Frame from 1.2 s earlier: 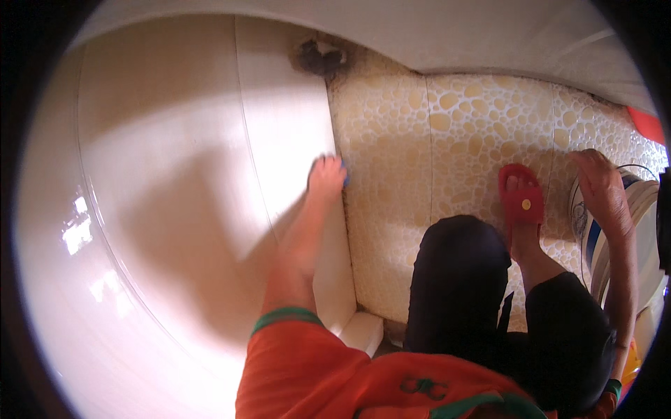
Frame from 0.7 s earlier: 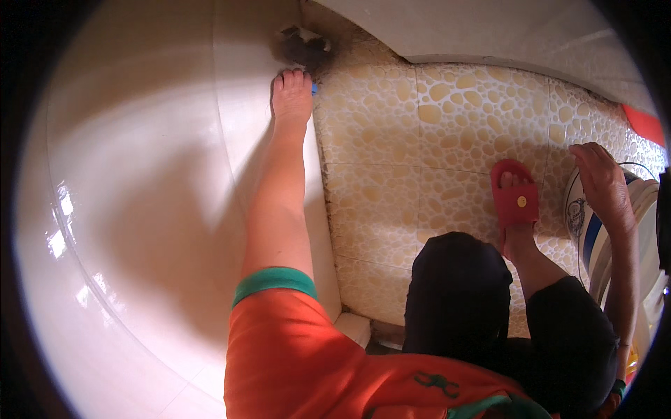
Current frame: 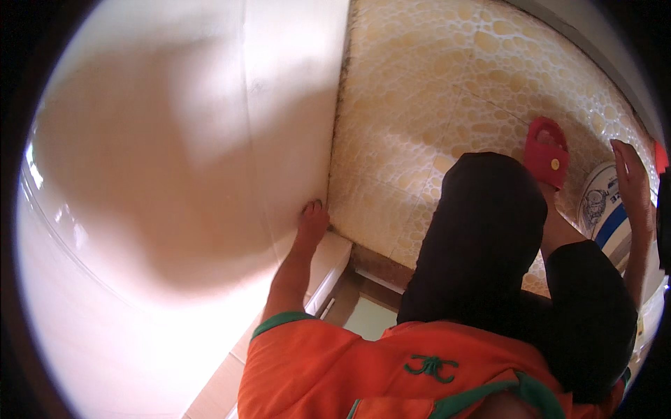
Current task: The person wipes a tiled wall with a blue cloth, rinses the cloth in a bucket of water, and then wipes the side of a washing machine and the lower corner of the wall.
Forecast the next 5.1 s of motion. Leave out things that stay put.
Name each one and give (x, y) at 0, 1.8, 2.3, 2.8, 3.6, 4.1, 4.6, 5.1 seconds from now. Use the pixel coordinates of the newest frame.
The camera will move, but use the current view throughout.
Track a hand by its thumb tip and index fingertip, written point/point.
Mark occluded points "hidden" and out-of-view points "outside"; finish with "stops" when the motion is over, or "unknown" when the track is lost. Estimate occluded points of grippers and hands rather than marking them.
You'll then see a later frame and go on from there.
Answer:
blue cloth: (315, 207) (319, 75) (299, 250) (306, 233) (390, 93) (369, 135) (361, 119) (311, 41)
left hand: (328, 208)/(328, 201) (305, 93)/(312, 81) (302, 251)/(300, 248) (318, 241)/(315, 235) (383, 103)/(372, 99) (350, 132)/(360, 136) (339, 126)/(341, 104) (297, 86)/(303, 59)
right hand: (625, 162)/(623, 150) (607, 158)/(605, 145) (603, 161)/(600, 148) (624, 149)/(621, 140) (629, 143)/(626, 132) (604, 94)/(601, 86) (453, 84)/(431, 62) outside/(322, 5)

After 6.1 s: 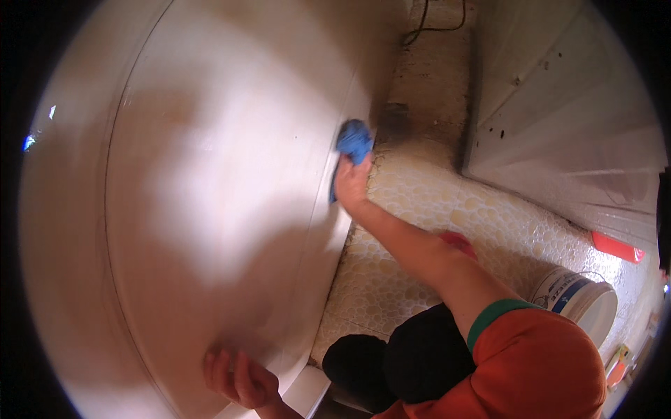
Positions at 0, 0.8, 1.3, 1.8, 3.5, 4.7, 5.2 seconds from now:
blue cloth: (352, 147) (390, 65) hidden (388, 74) hidden outside (510, 57)
left hand: (244, 362)/(241, 352) (214, 365)/(208, 367) (214, 374)/(210, 371) (220, 363)/(220, 363) (232, 362)/(223, 361) (232, 331)/(220, 329) (248, 338)/(237, 333)
right hand: (351, 157)/(361, 141) (382, 52)/(379, 52) unknown

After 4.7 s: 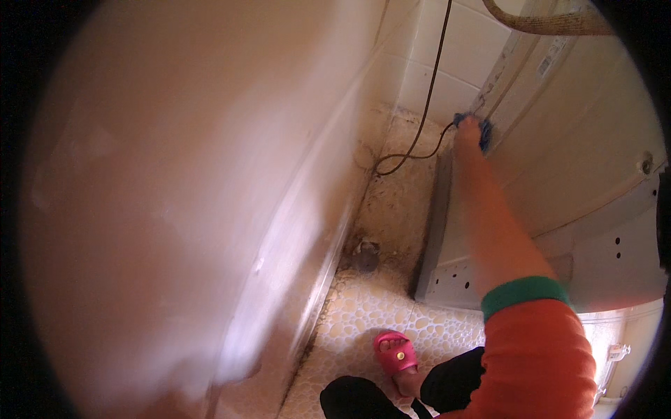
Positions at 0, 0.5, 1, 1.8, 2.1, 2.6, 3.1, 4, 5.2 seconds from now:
blue cloth: (478, 129) (469, 197) (498, 230) (549, 302) (589, 281) (440, 297) (631, 261) (622, 293) (622, 306)
left hand: outside outside outside outside outside outside outside outside/(231, 412) outside
right hand: (461, 137)/(463, 129) (444, 207)/(447, 192) (634, 148)/(631, 128) (555, 318)/(550, 312) (566, 304)/(566, 305) (446, 316)/(439, 307) (605, 297)/(620, 298) (601, 322)/(616, 309) (612, 310)/(622, 304)

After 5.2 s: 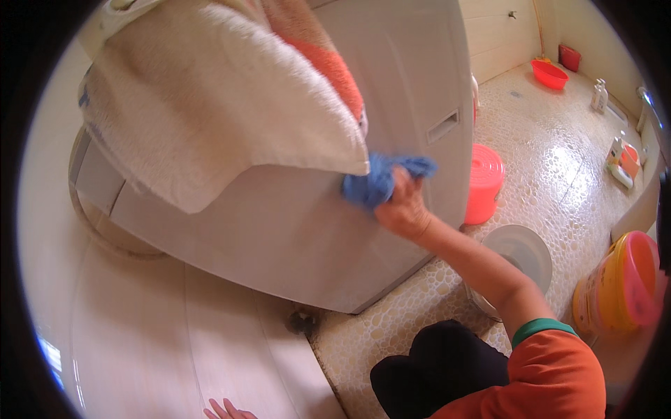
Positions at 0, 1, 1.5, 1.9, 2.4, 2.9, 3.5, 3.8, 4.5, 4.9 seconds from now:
blue cloth: (380, 180) (452, 206) (453, 216) (371, 277) (406, 262) (342, 305) (449, 244) (421, 268) (454, 237) (389, 285)
left hand: (238, 412)/(226, 401) (238, 413)/(222, 402) (238, 413)/(223, 401) (247, 410)/(234, 396) (241, 413)/(233, 399) (245, 411)/(235, 396) (247, 411)/(238, 397) (246, 412)/(237, 397) (248, 410)/(239, 395) (252, 408)/(243, 394)
right hand: (373, 198)/(366, 187) (447, 202)/(457, 189) (449, 211)/(457, 209) (375, 266)/(375, 271) (408, 248)/(407, 250) (346, 296)/(340, 290) (445, 237)/(451, 229) (419, 262)/(418, 261) (451, 229)/(455, 223) (394, 269)/(391, 271)

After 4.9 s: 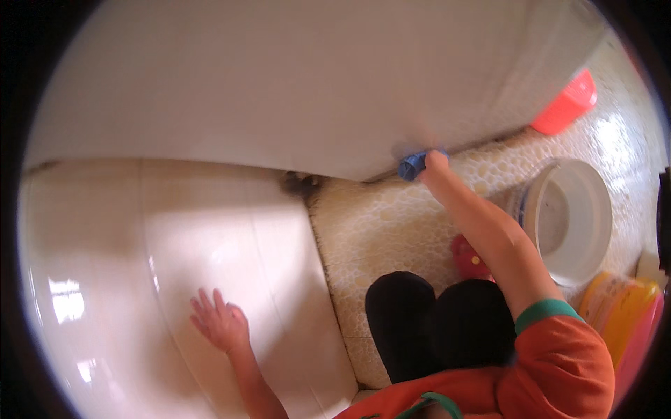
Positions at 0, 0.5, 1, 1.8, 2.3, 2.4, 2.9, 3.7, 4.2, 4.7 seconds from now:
blue cloth: (417, 163) (368, 204) (567, 203) (563, 222) (561, 232) (569, 234) (588, 229) (502, 234) (98, 188) (205, 309)
left hand: (225, 308)/(214, 292) (230, 298)/(221, 286) (225, 309)/(217, 295) (223, 308)/(217, 297) (554, 230)/(556, 208) (572, 229)/(572, 207) (591, 230)/(584, 212) (513, 235)/(504, 203) (119, 193)/(114, 189) (213, 320)/(207, 314)
right hand: (429, 146)/(425, 147) (372, 189)/(357, 185) (598, 187)/(561, 167) (531, 230)/(535, 219) (574, 217)/(569, 208) (579, 218)/(574, 209) (593, 236)/(589, 227) (555, 195)/(552, 194) (531, 186)/(531, 184) (532, 190)/(528, 182)

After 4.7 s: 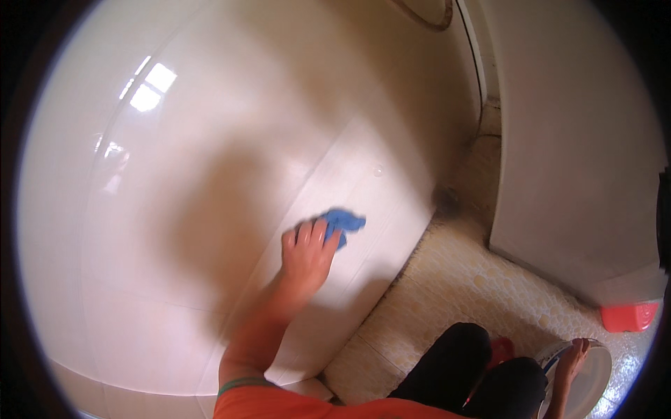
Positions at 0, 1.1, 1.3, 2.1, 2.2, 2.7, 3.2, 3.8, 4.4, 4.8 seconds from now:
blue cloth: (337, 225) (388, 241) (389, 239) (385, 243) (388, 248) (376, 276) (336, 356) (306, 390) (279, 410) outside
white bucket with blue stripe: (574, 381) (577, 383) (582, 381) (563, 379) (566, 379) (565, 377) (544, 397) (581, 386) (533, 407) (525, 404)
left hand: (334, 238)/(335, 230) (386, 247)/(394, 237) (385, 251)/(390, 246) (377, 249)/(384, 243) (380, 252)/(387, 246) (372, 282)/(374, 275) (331, 353)/(321, 346) (300, 379)/(294, 378) (254, 412)/(248, 407) outside
right hand: (575, 348)/(577, 342) (561, 362)/(579, 353) (548, 367)/(548, 368) (574, 350)/(578, 352) (575, 351)/(576, 354) (583, 335)/(585, 340) (570, 347)/(575, 348) (572, 349)/(577, 349) (578, 332)/(581, 331) (586, 322)/(588, 322)

